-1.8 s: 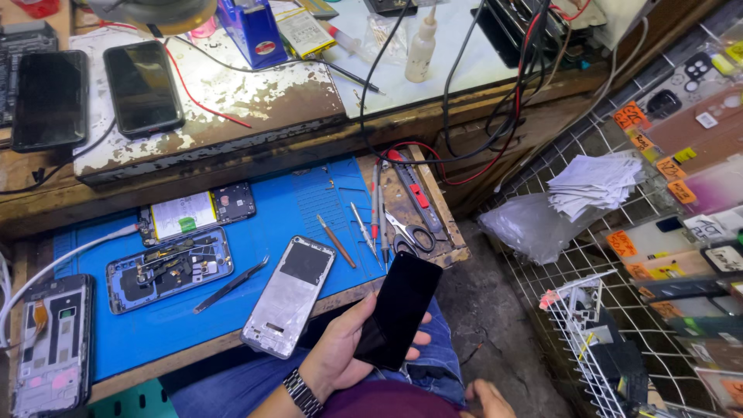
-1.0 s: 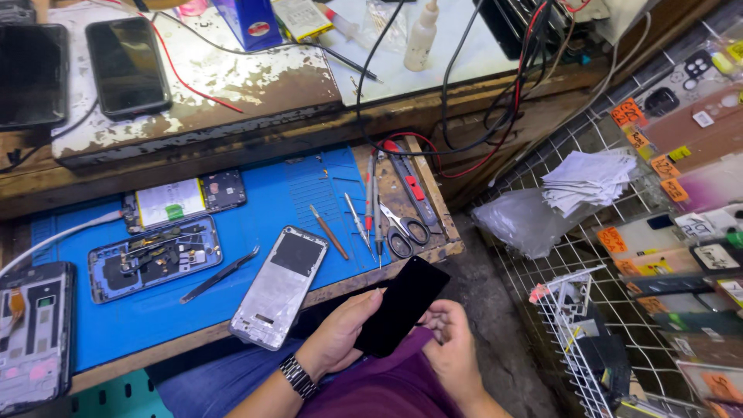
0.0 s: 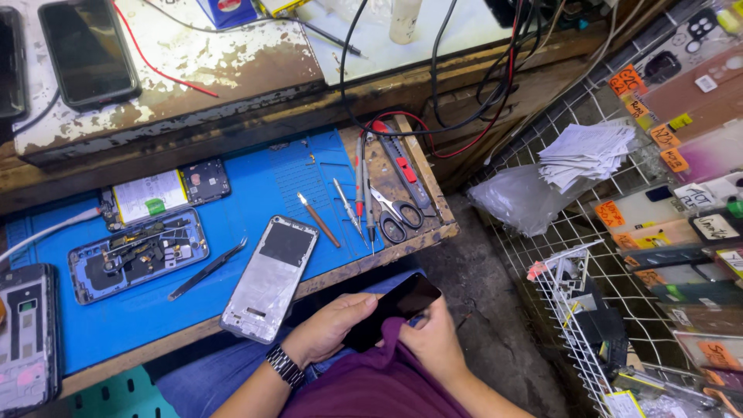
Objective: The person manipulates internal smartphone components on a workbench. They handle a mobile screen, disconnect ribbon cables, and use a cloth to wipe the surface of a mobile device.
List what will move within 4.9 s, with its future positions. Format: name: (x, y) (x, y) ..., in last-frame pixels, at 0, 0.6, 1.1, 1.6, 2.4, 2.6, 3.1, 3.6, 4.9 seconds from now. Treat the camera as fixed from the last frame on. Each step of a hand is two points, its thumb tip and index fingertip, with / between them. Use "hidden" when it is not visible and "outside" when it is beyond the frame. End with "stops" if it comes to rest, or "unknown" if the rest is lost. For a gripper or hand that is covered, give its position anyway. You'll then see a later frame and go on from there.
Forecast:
phone screen panel with ribbon cable: (391, 310) (379, 326) (382, 328) (386, 329) (403, 318) (422, 314) (426, 302) (422, 284) (281, 299)
left hand: (373, 298)/(399, 304) (373, 317)/(394, 324) (374, 322)/(396, 326) (375, 328)/(395, 331) (390, 310)/(413, 324) (404, 300)/(424, 313) (410, 292)/(434, 305) (405, 280)/(432, 275) (226, 320)/(283, 263)
right hand: (400, 320)/(417, 291) (424, 316)/(421, 305) (423, 319)/(423, 303) (421, 320)/(423, 307) (408, 315)/(459, 266) (395, 323)/(462, 268) (398, 323)/(470, 269) (401, 331)/(457, 271) (416, 347)/(405, 304)

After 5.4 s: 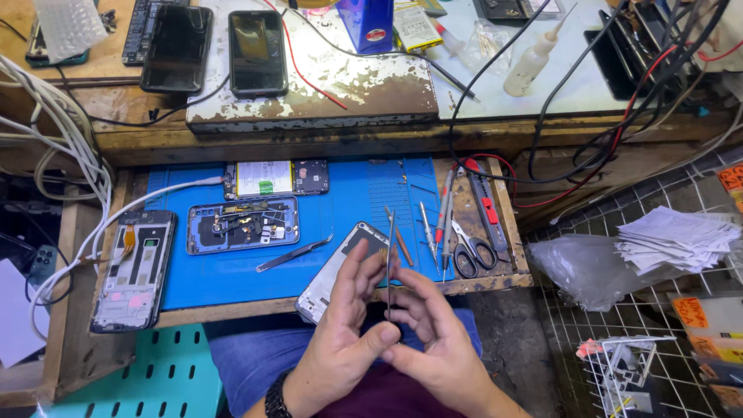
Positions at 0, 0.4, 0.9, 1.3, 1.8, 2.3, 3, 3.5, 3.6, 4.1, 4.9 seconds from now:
phone screen panel with ribbon cable: (390, 267) (443, 256) (410, 278) (404, 284) (403, 287) (399, 289) (398, 293) (394, 317) (391, 320) stops
left hand: (392, 327)/(364, 242) (364, 315)/(333, 253) (378, 280)/(374, 251) (378, 278)/(376, 256) (379, 283)/(374, 260) (380, 284)/(376, 277) (373, 282)/(350, 238) (356, 326)/(399, 251) (352, 328)/(403, 257) (371, 351)/(409, 287) (379, 352)/(392, 308)
right hand: (386, 354)/(401, 276) (444, 314)/(429, 263) (458, 317)/(400, 294) (452, 323)/(392, 302) (452, 325)/(391, 302) (446, 330)/(386, 307) (448, 336)/(383, 314) (454, 331)/(386, 322) (459, 329)/(391, 328) (401, 356)/(396, 339) (393, 347)/(390, 336)

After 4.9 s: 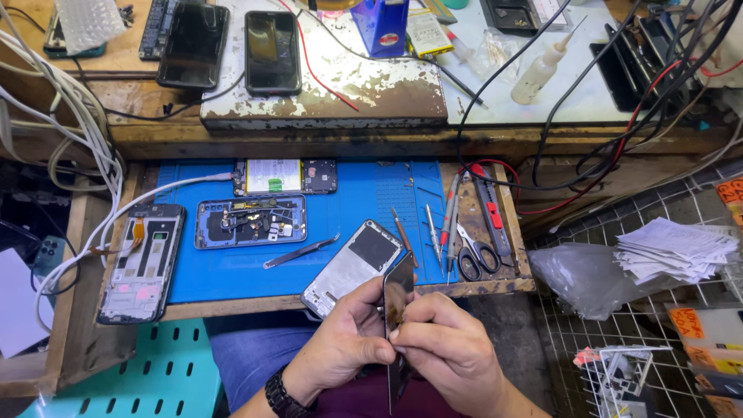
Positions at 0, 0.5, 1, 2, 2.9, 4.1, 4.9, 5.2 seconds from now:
phone screen panel with ribbon cable: (397, 325) (396, 320) (392, 323) (393, 325) (384, 334) stops
left hand: (386, 353)/(398, 311) (381, 335)/(406, 286) (371, 314)/(407, 287) (377, 297)/(412, 309) (375, 290)/(406, 315) (366, 284)/(404, 298) (371, 289)/(400, 295) (384, 300)/(406, 303)
right hand: (398, 349)/(396, 338) (396, 338)/(394, 325) (391, 323)/(388, 305) (403, 308)/(411, 297) (393, 304)/(397, 297) (397, 309)/(400, 300) (395, 311)/(397, 305) (389, 313)/(392, 310)

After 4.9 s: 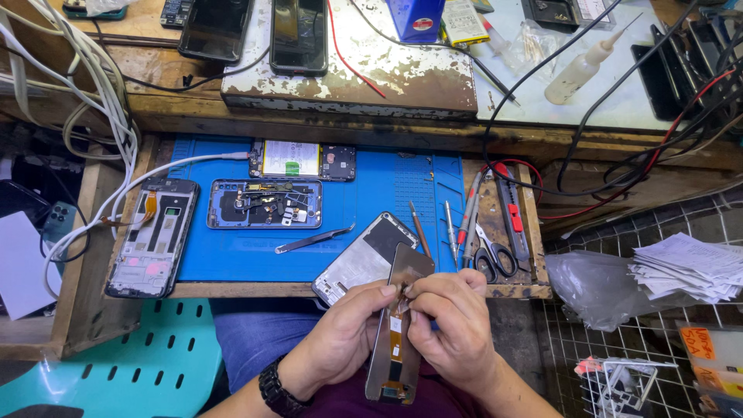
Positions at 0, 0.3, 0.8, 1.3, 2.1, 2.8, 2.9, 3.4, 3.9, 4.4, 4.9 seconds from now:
phone screen panel with ribbon cable: (398, 325) (394, 327) (390, 327) (393, 329) (396, 331) (399, 335) (402, 332) (401, 328) (393, 320) (390, 312) (393, 311)
left hand: (387, 284)/(416, 293) (399, 297)/(420, 300) (393, 295)/(413, 297) (393, 302)/(412, 300) (398, 306)/(418, 303) (402, 307)/(421, 304) (401, 306)/(421, 302) (404, 295)/(410, 255) (375, 282)/(404, 252) (369, 280)/(394, 245) (374, 282)/(396, 241)
right hand: (411, 309)/(414, 304) (404, 311)/(409, 309) (405, 316)/(411, 315) (413, 322)/(418, 321) (401, 328)/(400, 310) (421, 340)/(422, 336) (422, 339)/(423, 335) (411, 332)/(418, 327) (414, 338)/(419, 309) (396, 329)/(396, 316) (401, 328)/(402, 313)

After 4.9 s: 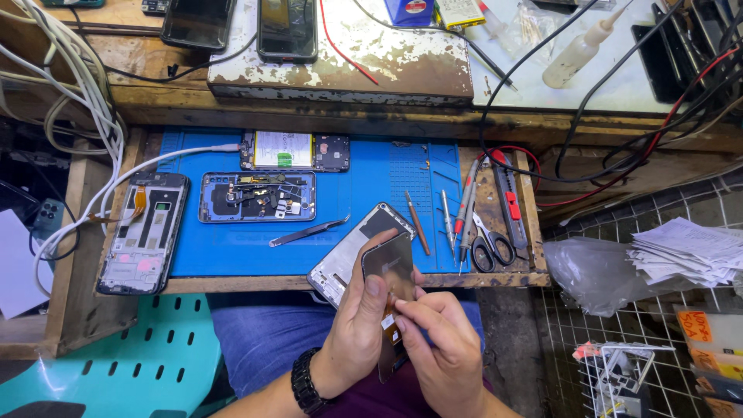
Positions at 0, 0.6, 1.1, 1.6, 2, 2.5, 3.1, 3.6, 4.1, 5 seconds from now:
left hand: (370, 276)/(393, 233) (371, 279)/(391, 233) (384, 286)/(393, 235) (389, 287)/(396, 237) (413, 300)/(411, 252) (389, 306)/(406, 284) (386, 300)/(412, 272) (389, 293)/(405, 262) (352, 260)/(401, 262) (348, 261)/(403, 260)
right hand: (399, 322)/(399, 307) (396, 325)/(398, 315) (400, 319)/(403, 307) (396, 317)/(405, 313) (396, 317)/(407, 311) (398, 322)/(406, 318) (393, 344)/(401, 339) (371, 410)/(381, 400) (505, 313)/(511, 313) (502, 352)/(504, 352)

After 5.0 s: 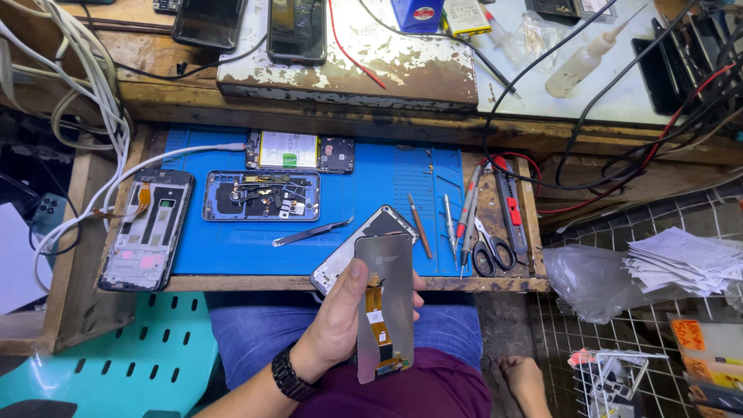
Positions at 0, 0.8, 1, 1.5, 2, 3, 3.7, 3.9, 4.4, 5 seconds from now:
phone screen panel with ribbon cable: (384, 307) (388, 312) (391, 318) (396, 326) (395, 323) (430, 350) (558, 301) (554, 300) (548, 293) (465, 327)
silver phone frame with black patch: (354, 250) (354, 250) (354, 250) (354, 250) (354, 250) (354, 250) (384, 247) (392, 245) (372, 234) (362, 228)
left hand: (354, 262)/(408, 263) (361, 263)/(416, 270) (364, 265)/(417, 268) (377, 278)/(415, 290) (372, 276)/(416, 273) (435, 353)/(475, 296) (387, 291)/(373, 226) (388, 283)/(374, 216) (380, 241)/(365, 204) (362, 245)/(349, 216)
right hand: (499, 356)/(501, 357) (508, 349)/(514, 345) (514, 316)/(517, 307) (400, 318)/(397, 296) (421, 367)/(419, 358) (457, 396)/(412, 331) (494, 341)/(537, 271) (492, 329)/(533, 269) (487, 344)/(507, 262) (403, 330)/(466, 276)

